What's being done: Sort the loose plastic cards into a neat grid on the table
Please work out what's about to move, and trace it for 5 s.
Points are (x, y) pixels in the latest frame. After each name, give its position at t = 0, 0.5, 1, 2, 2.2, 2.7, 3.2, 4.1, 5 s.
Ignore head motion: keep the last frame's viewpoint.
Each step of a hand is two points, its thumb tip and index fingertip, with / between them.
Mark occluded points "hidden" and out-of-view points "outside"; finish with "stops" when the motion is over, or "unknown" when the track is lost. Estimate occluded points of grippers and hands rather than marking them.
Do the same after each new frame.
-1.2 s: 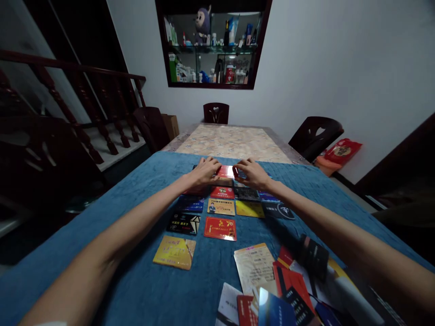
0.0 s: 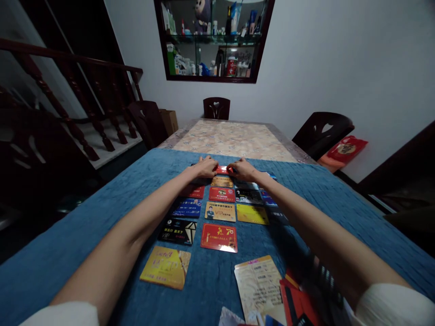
beige card with printed text: (260, 286) (260, 286) (260, 286) (260, 281) (255, 278) (252, 281) (253, 281) (249, 282) (245, 272)
left hand: (215, 172)/(216, 172) (215, 172)/(216, 168) (217, 177)/(219, 178) (260, 305)/(261, 297) (248, 307)/(251, 299) (237, 323)/(237, 313) (238, 321)/(240, 309) (234, 311)/(236, 305) (225, 277)/(237, 273)
right hand: (229, 173)/(227, 171) (230, 174)/(227, 168) (238, 180)/(232, 175) (269, 282)/(257, 267) (269, 300)/(259, 276) (273, 309)/(262, 283) (279, 313)/(267, 292) (270, 311)/(260, 286) (270, 283)/(254, 270)

